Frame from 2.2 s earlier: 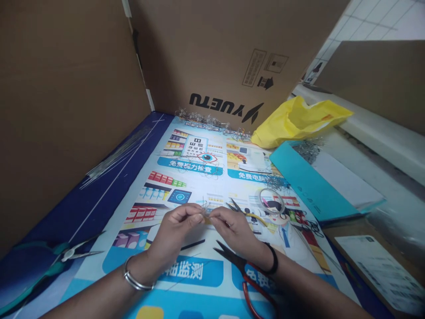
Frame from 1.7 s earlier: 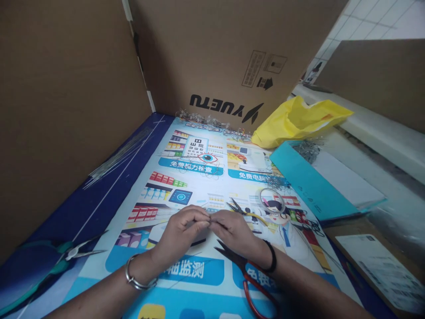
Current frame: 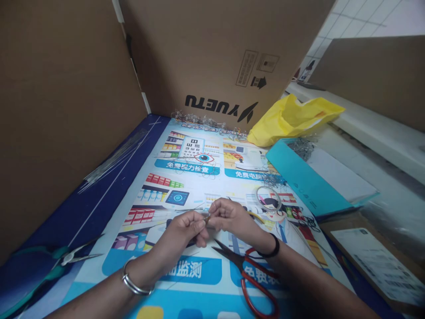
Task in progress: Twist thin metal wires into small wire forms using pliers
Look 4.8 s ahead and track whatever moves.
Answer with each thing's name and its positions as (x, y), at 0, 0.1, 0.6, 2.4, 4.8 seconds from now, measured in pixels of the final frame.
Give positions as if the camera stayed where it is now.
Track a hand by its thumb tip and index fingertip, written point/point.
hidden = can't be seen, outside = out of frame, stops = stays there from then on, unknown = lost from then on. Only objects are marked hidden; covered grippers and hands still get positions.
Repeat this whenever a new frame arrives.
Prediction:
left hand: (208, 220)/(205, 229) (209, 220)/(206, 229) (212, 228)/(208, 241) unknown
right hand: (209, 222)/(211, 214) (210, 219)/(213, 217) (208, 224)/(209, 223) (213, 250)/(213, 248) (281, 168)/(277, 170)

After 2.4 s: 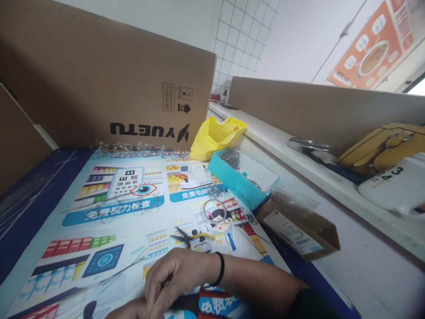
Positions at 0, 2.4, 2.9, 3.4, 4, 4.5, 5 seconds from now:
small bent wire piece: hidden hidden hidden (201, 184) (150, 273) hidden hidden
right hand: outside/(150, 317) (218, 179)/(217, 181) unknown

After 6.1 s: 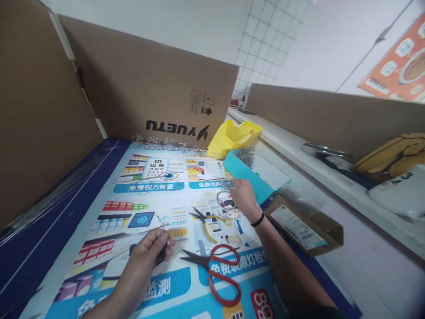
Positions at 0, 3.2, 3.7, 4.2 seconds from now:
right hand: (223, 188)/(222, 184) (232, 180)/(227, 181) (232, 175)/(233, 177) (229, 175)/(229, 181)

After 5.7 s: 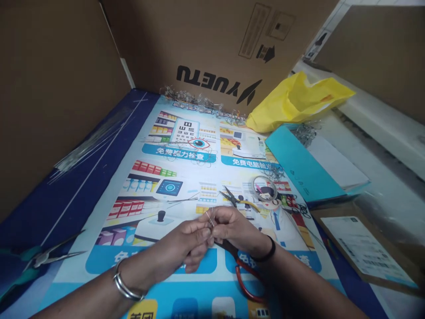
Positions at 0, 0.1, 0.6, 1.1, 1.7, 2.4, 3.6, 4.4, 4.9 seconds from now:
small twisted wire form: (211, 222) (213, 223) (212, 228) (210, 228) (202, 212) (205, 222) (202, 223) stops
left hand: (212, 228)/(209, 242) (212, 229)/(210, 244) (216, 233)/(219, 247) (216, 235)/(212, 246) (188, 220)/(196, 216) (192, 226)/(199, 229) (190, 225)/(195, 229) (189, 212)/(197, 207) (196, 221)/(202, 216)
right hand: (213, 233)/(203, 225) (214, 233)/(208, 229) (215, 221)/(219, 229) (213, 228)/(212, 228) (208, 217)/(204, 205) (212, 224)/(205, 231) (209, 225)/(204, 223) stops

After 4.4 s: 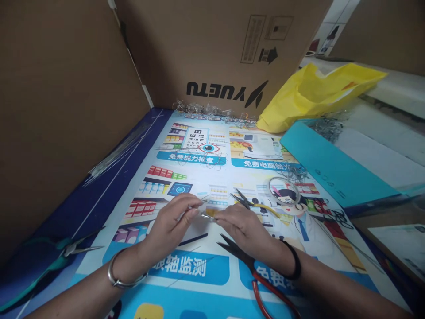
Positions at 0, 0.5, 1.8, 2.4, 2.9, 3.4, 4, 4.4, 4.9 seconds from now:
small twisted wire form: (208, 216) (209, 220) (210, 227) (212, 225) (211, 223) (212, 228) (213, 220) (213, 226) (219, 232)
left hand: (196, 210)/(203, 205) (203, 221)/(209, 215) (200, 226)/(204, 233) (202, 226)/(208, 231) (201, 228)/(210, 230) (200, 229)/(205, 235) (203, 221)/(209, 226) (210, 226)/(211, 240) (216, 230)/(214, 244)
right hand: (219, 221)/(212, 221) (219, 223)/(212, 224) (218, 229)/(220, 239) (219, 225)/(216, 230) (218, 227)/(215, 229) (221, 230)/(222, 238) (218, 225)/(216, 204) (216, 224)/(211, 221) (216, 219)/(219, 228)

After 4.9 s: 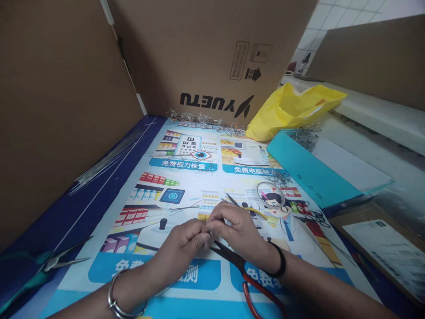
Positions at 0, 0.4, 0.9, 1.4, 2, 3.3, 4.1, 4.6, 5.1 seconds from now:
small twisted wire form: (211, 236) (201, 232) (198, 237) (204, 228) (207, 229) (205, 222) (206, 223) (209, 222) (211, 223)
thin straight metal wire: (185, 207) (185, 207) (185, 207) (190, 207) (191, 204) (200, 222) hidden hidden hidden
left hand: (207, 234)/(205, 248) (204, 231)/(205, 243) (199, 233)/(204, 243) (186, 211)/(188, 210) (185, 205)/(186, 209) (201, 221)/(202, 226) (205, 224)/(206, 230) (208, 226)/(207, 233) (208, 228)/(206, 237)
right hand: (208, 223)/(211, 231) (201, 231)/(202, 234) (199, 237)/(199, 241) (205, 225)/(207, 231) (210, 226)/(210, 231) (207, 221)/(208, 226) (205, 223)/(208, 227) (205, 227)/(206, 230) (205, 227)/(205, 229)

